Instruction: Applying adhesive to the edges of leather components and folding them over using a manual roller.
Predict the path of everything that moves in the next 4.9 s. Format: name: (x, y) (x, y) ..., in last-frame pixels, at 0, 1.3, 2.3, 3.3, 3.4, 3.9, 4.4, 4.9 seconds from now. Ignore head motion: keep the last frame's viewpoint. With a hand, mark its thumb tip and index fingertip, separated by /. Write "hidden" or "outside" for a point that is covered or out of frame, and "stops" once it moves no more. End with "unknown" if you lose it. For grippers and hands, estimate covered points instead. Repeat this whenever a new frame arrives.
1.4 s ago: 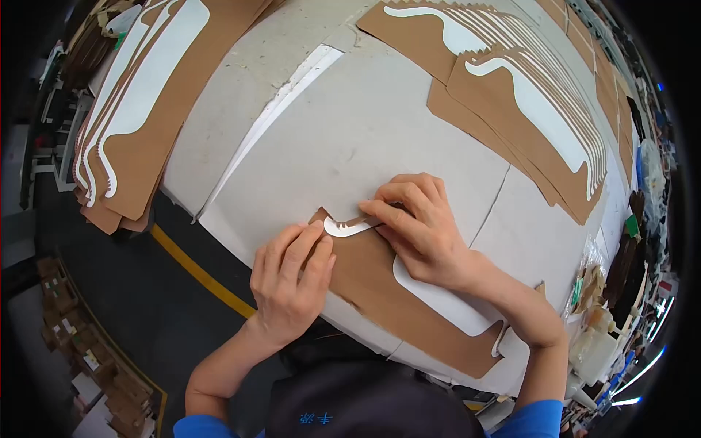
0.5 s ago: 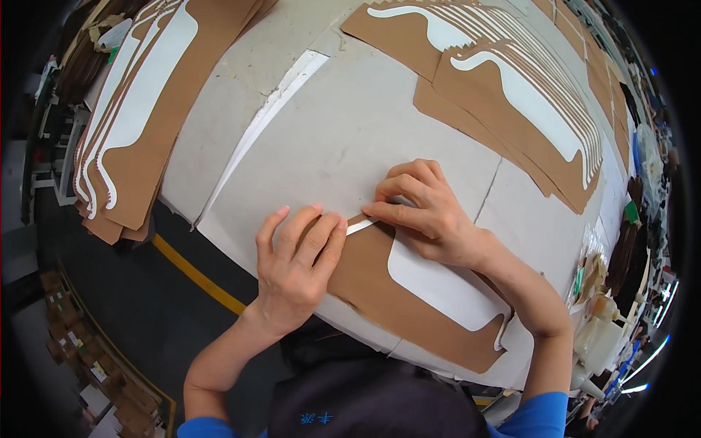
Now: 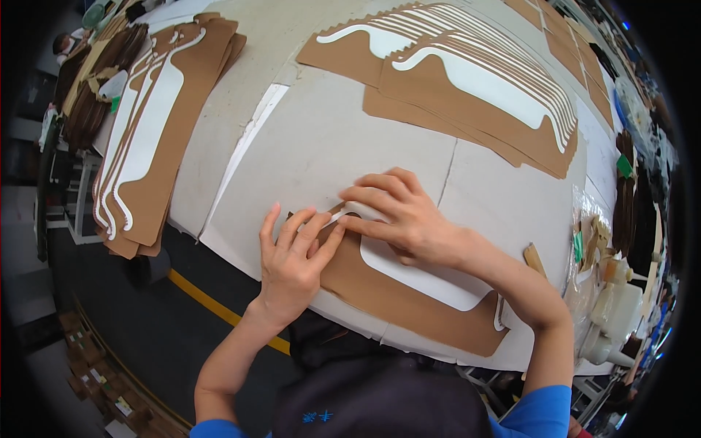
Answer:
brown leather piece with white backing: (403, 279) (415, 276) (395, 275) (383, 278) (383, 277) (385, 273) (380, 269) (368, 264)
flat wooden tool with grey taped end: (533, 260) (522, 312) (524, 305) (524, 271) (523, 267) (509, 244) (479, 210) (428, 163)
left hand: (314, 245)/(328, 224) (410, 260)/(425, 249) (449, 324)/(466, 302) (444, 326)/(452, 300) (444, 326)/(452, 299) (430, 308)/(442, 287) (405, 282)/(413, 261) (387, 256)/(369, 220)
right hand: (380, 230)/(352, 220) (500, 322)/(501, 301) (490, 319)/(498, 294) (496, 301)/(497, 290) (496, 297)/(495, 287) (479, 277)/(477, 270) (452, 245)/(447, 235) (406, 203)/(401, 196)

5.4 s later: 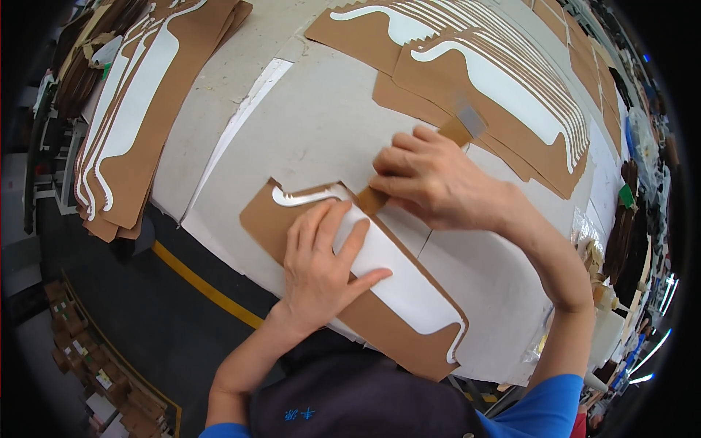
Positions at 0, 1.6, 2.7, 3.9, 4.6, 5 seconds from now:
brown leather piece with white backing: (359, 274) (362, 293) (363, 297) (359, 292) (378, 305) (376, 307)
flat wooden tool with grey taped end: (422, 160) (425, 194) (418, 188) (332, 138) (476, 255) (477, 255)
left hand: (382, 269)/(362, 224) (378, 290)/(358, 251) (373, 288)/(358, 249) (376, 291)/(357, 255) (326, 248)/(333, 221) (325, 247)/(337, 232)
right hand: (397, 203)/(390, 191) (414, 239)/(391, 220) (400, 232)/(379, 215) (369, 220)/(363, 213) (453, 263)/(456, 236) (448, 259)/(452, 235)

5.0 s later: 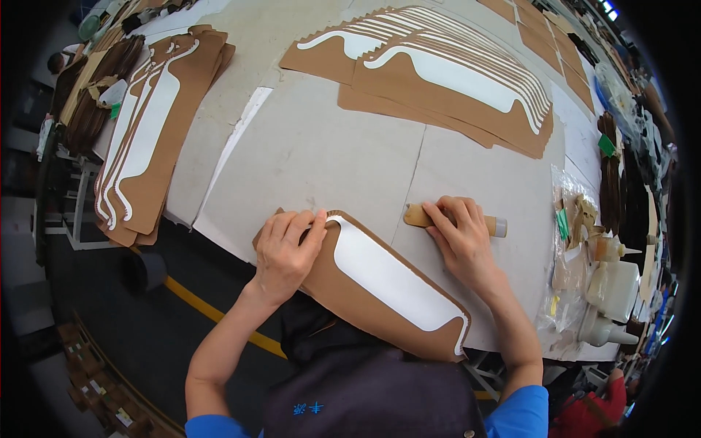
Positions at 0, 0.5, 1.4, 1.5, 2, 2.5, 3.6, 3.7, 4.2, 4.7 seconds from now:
brown leather piece with white backing: (370, 283) (366, 288) (359, 283) (358, 283) (356, 280) (357, 280) (359, 278) (359, 278) (364, 278) (359, 295)
left hand: (318, 234)/(324, 217) (318, 240)/(319, 224) (322, 247)/(323, 230) (325, 247)/(323, 228) (319, 233)/(321, 204) (317, 238)/(324, 211) (283, 240)/(274, 207) (283, 237)/(276, 207) (270, 241)/(256, 225) (269, 261)/(262, 264)
right hand: (431, 232)/(427, 207) (346, 222)/(337, 210) (348, 220)/(341, 214) (346, 219)/(340, 211) (363, 245)/(342, 224) (356, 243)/(341, 223) (395, 269)/(387, 232) (407, 277)/(404, 241) (409, 304)/(422, 263) (409, 305)/(423, 264)

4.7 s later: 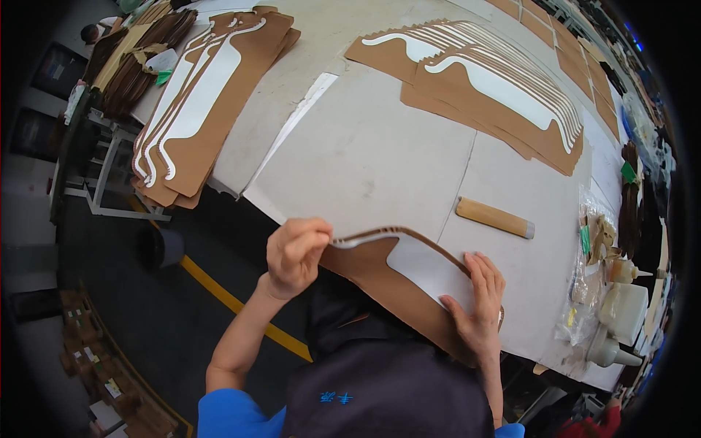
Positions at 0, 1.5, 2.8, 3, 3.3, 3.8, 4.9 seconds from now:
brown leather piece with white backing: (407, 279) (473, 267) (464, 265) (458, 270) (458, 267) (455, 269) (461, 265)
left hand: (326, 234)/(322, 235) (391, 263)/(389, 229) (384, 247)/(376, 215) (384, 250)/(374, 214) (384, 251)/(374, 213) (384, 249)/(372, 215) (383, 245)/(372, 214)
right hand: (445, 299)/(465, 258) (413, 258)/(412, 249) (399, 255)/(404, 249) (410, 246)/(410, 234) (400, 257)/(401, 245) (408, 248)/(408, 232) (396, 259)/(404, 250)

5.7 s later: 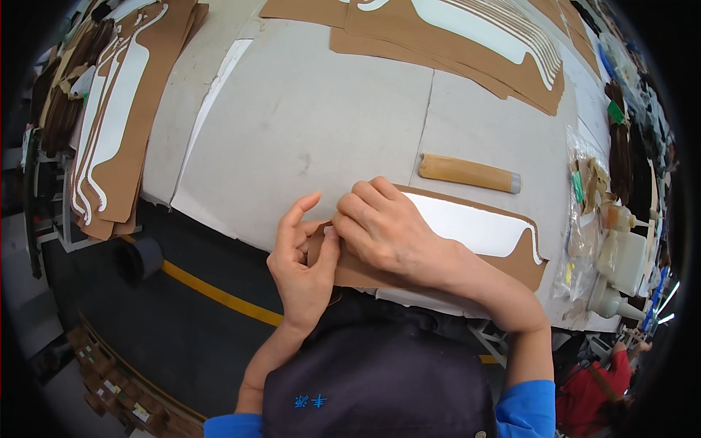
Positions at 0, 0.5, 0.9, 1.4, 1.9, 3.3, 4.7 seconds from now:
brown leather piece with white backing: (429, 239) (442, 243) (419, 229) (390, 209) (389, 203) (387, 192) (409, 219)
white conical glue pot cap: (610, 301) (610, 301) (610, 301) (610, 301) (655, 296) (654, 270) (654, 270)
yellow-handled glue brush: hidden hidden hidden hidden (618, 304) (602, 322) (601, 324)
left hand: (333, 229)/(314, 195) (324, 225)/(309, 192) (289, 205)/(278, 174) (277, 187)/(277, 169) (283, 186)/(277, 166) (267, 180)/(262, 167) (282, 193)/(285, 189)
right hand: (350, 240)/(350, 228) (386, 143)/(390, 127) (570, 248)/(578, 240) (623, 302)/(625, 316) (663, 288)/(660, 297) (604, 315)/(602, 310) (597, 317)/(598, 313)

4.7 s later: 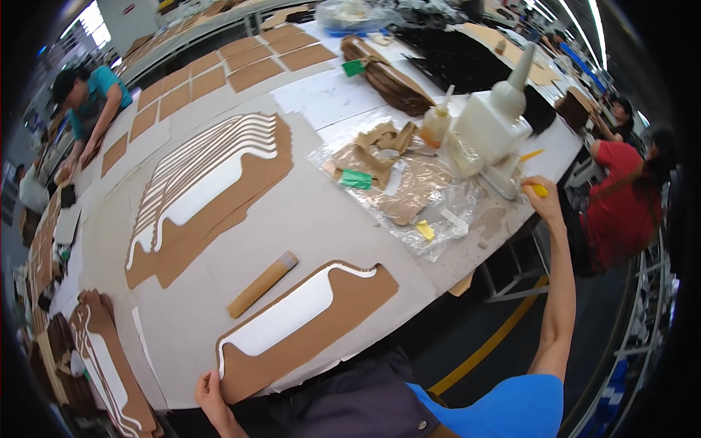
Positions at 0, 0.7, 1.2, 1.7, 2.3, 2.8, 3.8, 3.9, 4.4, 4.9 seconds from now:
brown leather piece with white backing: (298, 323) (283, 332) (271, 348) (263, 357) (258, 356) (253, 355) (253, 354) (252, 355) (265, 344) (281, 336)
yellow-handled glue brush: (532, 187) (485, 188) (238, 367) (232, 365) (233, 368) (235, 369) (231, 367) (226, 362) (251, 336) (232, 344)
left hand: (213, 372)/(214, 369) (223, 376)/(226, 367) (222, 376)/(227, 367) (223, 379)/(227, 369) (224, 379)/(228, 369) (220, 380)/(224, 370) (220, 380)/(223, 370) (220, 380)/(222, 370) (227, 376)/(219, 372) (229, 381)/(225, 366)
right hand: (527, 186)/(524, 182) (491, 174)/(489, 180) (235, 376)/(212, 378) (247, 369)/(214, 370) (248, 374)/(213, 378) (252, 376)/(223, 383) (252, 378)/(214, 381) (247, 372)/(209, 376) (263, 365)/(229, 358) (244, 376)/(212, 358)

